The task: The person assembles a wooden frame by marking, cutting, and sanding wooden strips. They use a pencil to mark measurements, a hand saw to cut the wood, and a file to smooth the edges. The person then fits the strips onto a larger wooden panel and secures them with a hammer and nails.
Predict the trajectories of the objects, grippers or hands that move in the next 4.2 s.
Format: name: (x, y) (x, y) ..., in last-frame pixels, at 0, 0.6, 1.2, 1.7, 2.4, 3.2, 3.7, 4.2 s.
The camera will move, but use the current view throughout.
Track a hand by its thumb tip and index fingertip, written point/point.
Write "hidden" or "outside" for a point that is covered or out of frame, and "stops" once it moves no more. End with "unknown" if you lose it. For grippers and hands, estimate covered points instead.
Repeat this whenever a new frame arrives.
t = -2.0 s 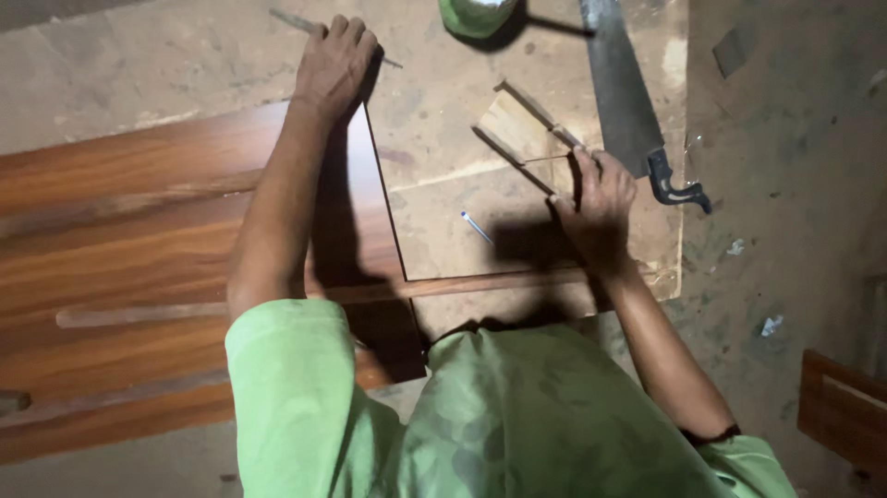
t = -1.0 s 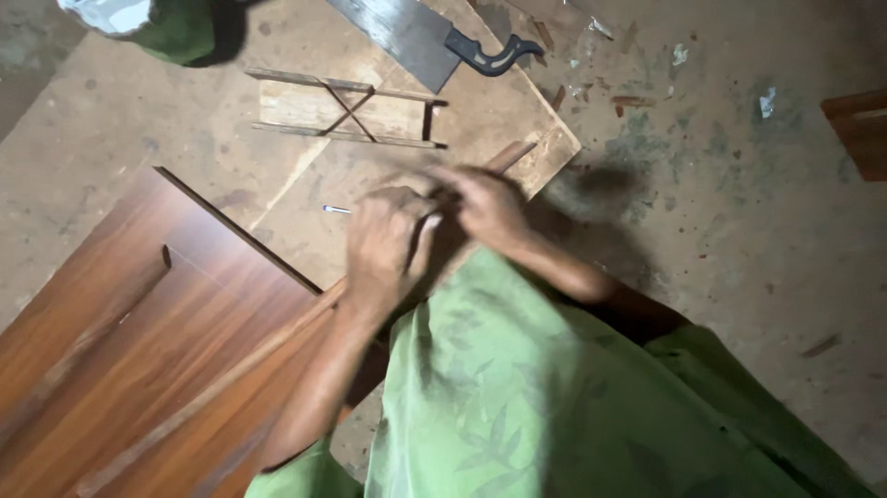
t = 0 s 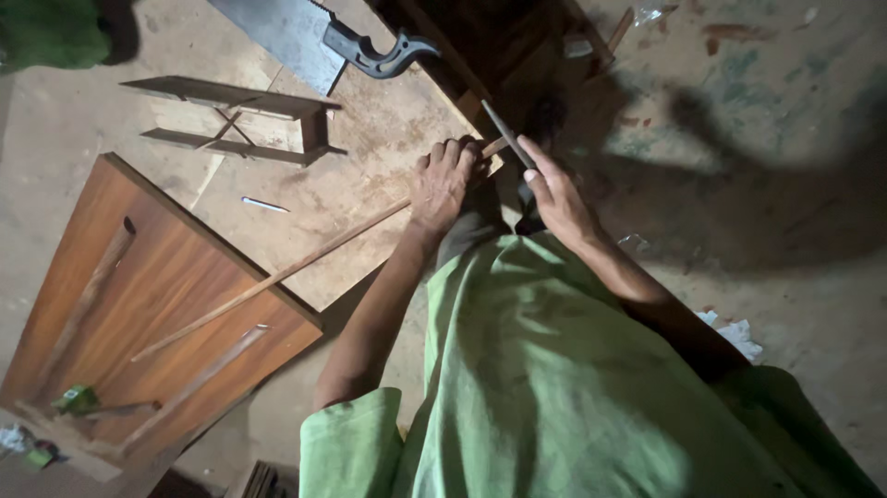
metal hand file: (516, 144) (492, 137) (508, 154) (502, 126) (512, 138) (514, 141) (510, 126) (506, 110)
right hand: (526, 173)/(522, 137) (515, 173)/(506, 147) (521, 171)/(510, 145) (521, 165)/(510, 138) (529, 166)/(524, 141) (521, 164)/(517, 137) (519, 155)/(514, 125) (520, 148)/(513, 120)

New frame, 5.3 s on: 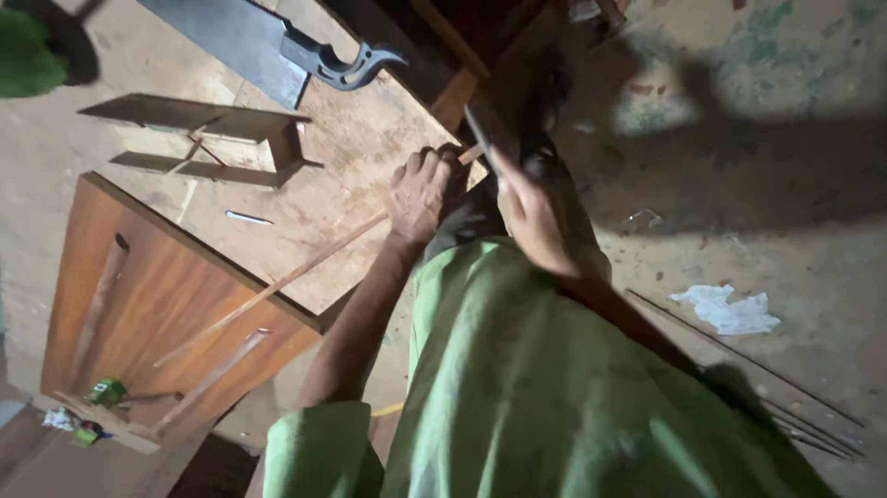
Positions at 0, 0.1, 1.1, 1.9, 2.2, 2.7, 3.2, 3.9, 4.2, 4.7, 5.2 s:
long wooden molding strip: (319, 257) (317, 261) (319, 252) (319, 252) (317, 256) (320, 251) (318, 248) (315, 253) (303, 265) (295, 284) (314, 261)
metal hand file: (489, 151) (497, 186) (500, 179) (486, 122) (486, 125) (498, 172) (490, 128) (525, 118) (513, 140) (517, 111) (187, 154)
left hand: (458, 190)/(451, 158) (451, 180)/(451, 152) (455, 177)/(457, 150) (458, 181)/(454, 152) (460, 179)/(456, 151) (463, 173)/(459, 144) (461, 171)/(458, 145) (453, 171)/(458, 138) (469, 170)/(459, 139) (491, 172)/(476, 131) (545, 100)/(545, 71)
right hand: (505, 184)/(498, 156) (506, 195)/(497, 168) (511, 186)/(502, 159) (508, 178)/(504, 150) (502, 169)/(495, 141) (511, 183)/(503, 157) (508, 172)/(501, 146) (538, 154)/(537, 120) (531, 176)/(530, 141) (540, 137)/(546, 100) (249, 141)/(209, 117)

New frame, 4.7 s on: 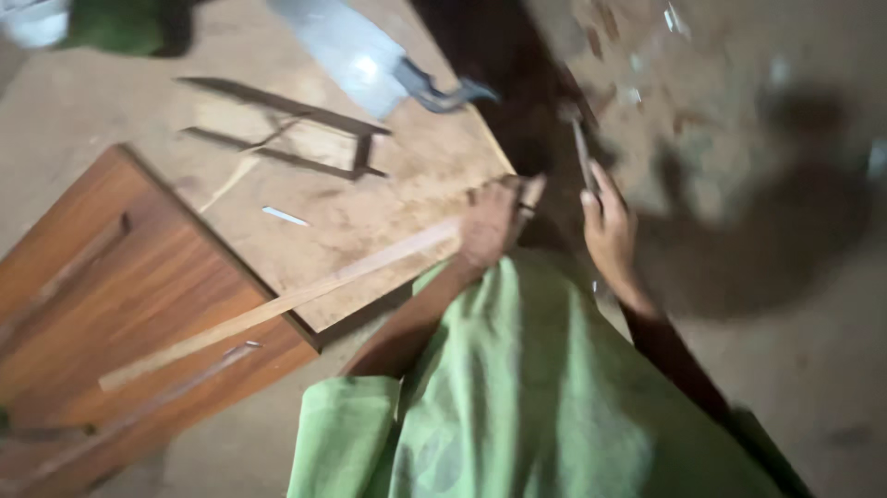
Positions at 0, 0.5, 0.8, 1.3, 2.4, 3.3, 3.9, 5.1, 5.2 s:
long wooden molding strip: (319, 288) (313, 276) (323, 286) (337, 301) (209, 255) (422, 431) (339, 450) (286, 347) (288, 343)
metal hand file: (585, 159) (304, 131) (173, 100) hidden (102, 60) stops
blue and white pen: (286, 216) (286, 216) (286, 216) (286, 216) (717, 291) (498, 366) (429, 390) (330, 325) (332, 321)
left hand: (528, 212)/(523, 174) (584, 161)/(586, 138) (575, 164)/(582, 141) (550, 178)/(556, 154) (549, 294)/(562, 271) (415, 426)/(419, 437) outside (173, 254)/(171, 240) (175, 251)/(174, 243)
right hand: (588, 186)/(597, 158) (356, 134)/(327, 105) (211, 98)/(175, 85) (255, 143)/(256, 140) (672, 274)/(679, 243) (428, 336)/(452, 312) (393, 375)/(418, 372) (322, 342)/(334, 333) (326, 341)/(336, 330)

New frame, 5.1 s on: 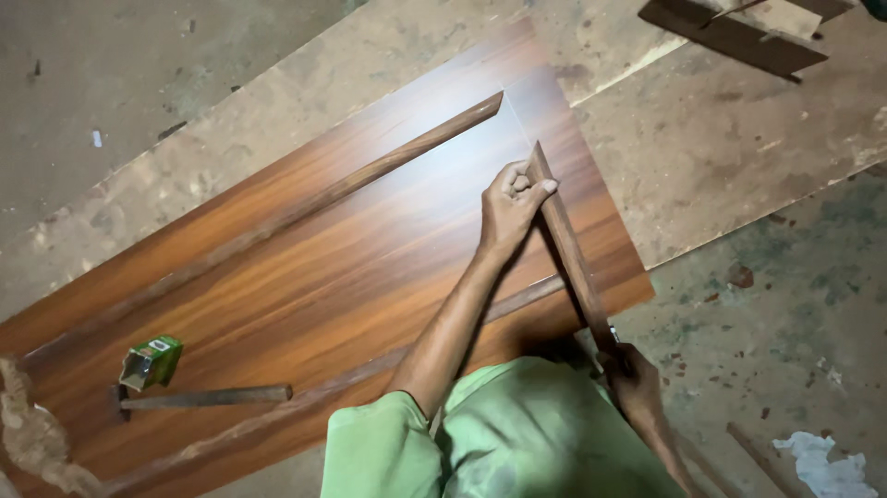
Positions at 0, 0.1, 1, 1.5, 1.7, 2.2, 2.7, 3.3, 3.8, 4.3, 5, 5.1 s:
long wooden molding strip: (604, 339) (602, 336) (594, 334) (595, 338) (591, 323) (583, 321) (579, 331) (574, 338) (577, 332) stops
blue and white pen: (614, 333) (609, 332) hidden hidden (621, 335) (616, 337) (609, 348) (601, 347) (587, 320) stops
left hand: (550, 182)/(541, 169) (548, 181)/(536, 176) (469, 145)/(462, 154) (538, 191)/(495, 153) (521, 192)/(486, 147) (511, 226)/(511, 179) (504, 229)/(508, 183) (502, 238)/(503, 197) stops
right hand: (603, 353)/(607, 348) (603, 355)/(603, 346) (595, 352)/(589, 348) (587, 366)/(597, 350) (592, 362)/(608, 344) (587, 359)/(599, 337) (581, 367)/(593, 352) (565, 367)/(589, 344) (559, 342)/(577, 322) (563, 337)/(579, 317) stops

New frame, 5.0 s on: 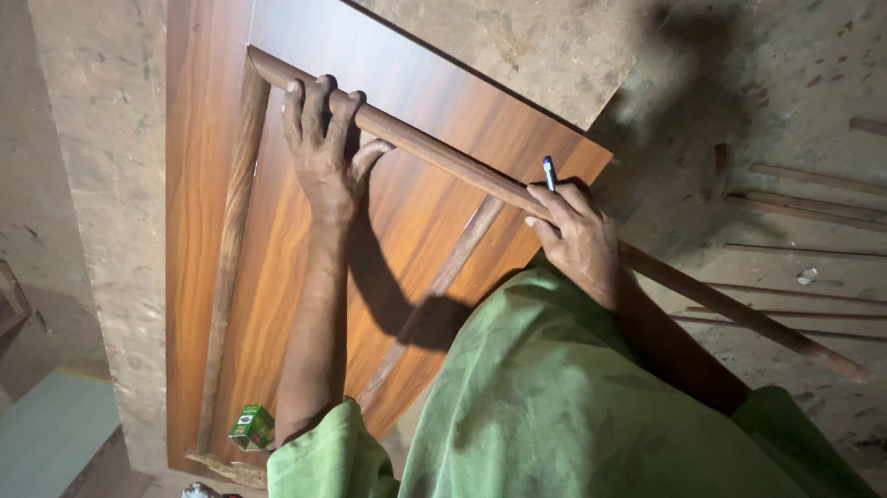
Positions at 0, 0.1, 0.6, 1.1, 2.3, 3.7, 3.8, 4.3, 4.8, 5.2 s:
long wooden molding strip: (541, 206) (541, 207) (537, 203) (511, 195) (497, 191) (522, 204) (521, 201) (517, 193) stops
left hand: (394, 144)/(358, 97) (395, 144)/(360, 96) (389, 144)/(354, 95) (383, 140)/(351, 81) (361, 127)/(327, 72) (365, 137)/(326, 88) stops
right hand: (529, 216)/(534, 185) (530, 216)/(535, 185) (524, 216)/(529, 181) (525, 209)/(526, 179) (519, 208)/(525, 173) (558, 182)/(563, 165) (560, 182)/(584, 149) (542, 188)/(535, 171) (526, 181)/(525, 169) (523, 179)/(520, 173)

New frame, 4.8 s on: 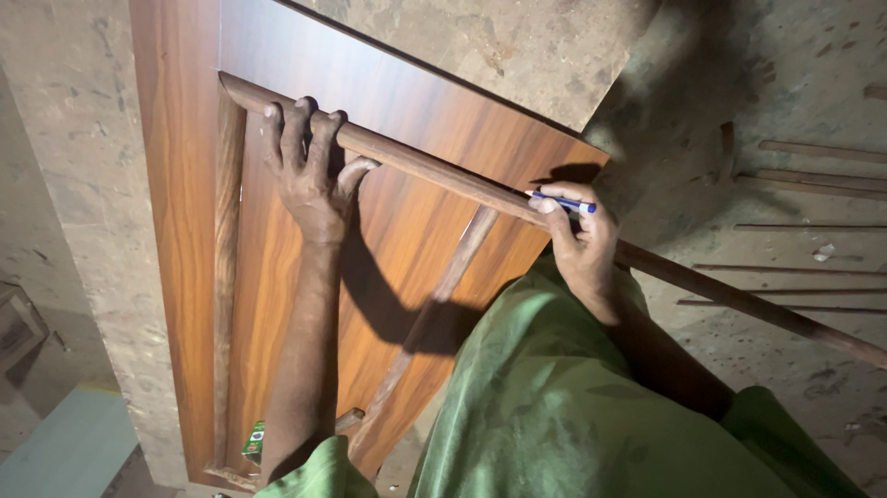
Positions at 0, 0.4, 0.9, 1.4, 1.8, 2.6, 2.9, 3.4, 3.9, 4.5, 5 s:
long wooden molding strip: (538, 213) (536, 213) (533, 214) (532, 214) (527, 213) (489, 209) (490, 208) (493, 203) (509, 217) (648, 145) outside
blue and white pen: (563, 202) (555, 200) (552, 199) (553, 200) (552, 195) (497, 241) (500, 239) (503, 231) (395, 271) (371, 228) (352, 193)
left hand: (381, 162)/(338, 117) (381, 163)/(338, 118) (380, 164)/(338, 118) (379, 164)/(338, 119) (377, 162)/(338, 120) (385, 163)/(346, 117) (386, 161)/(346, 115) (386, 159)/(344, 113) (388, 162)/(349, 118) (447, 158)/(425, 124) (571, 63)/(545, 49)
right hand: (547, 200)/(546, 189) (544, 197)/(540, 191) (544, 197)/(538, 190) (544, 196)/(539, 190) (544, 192)/(541, 186) (490, 230)/(488, 225) (494, 228)/(490, 222) (500, 222)/(495, 218) (424, 286)/(397, 277) (590, 159)/(577, 136) outside

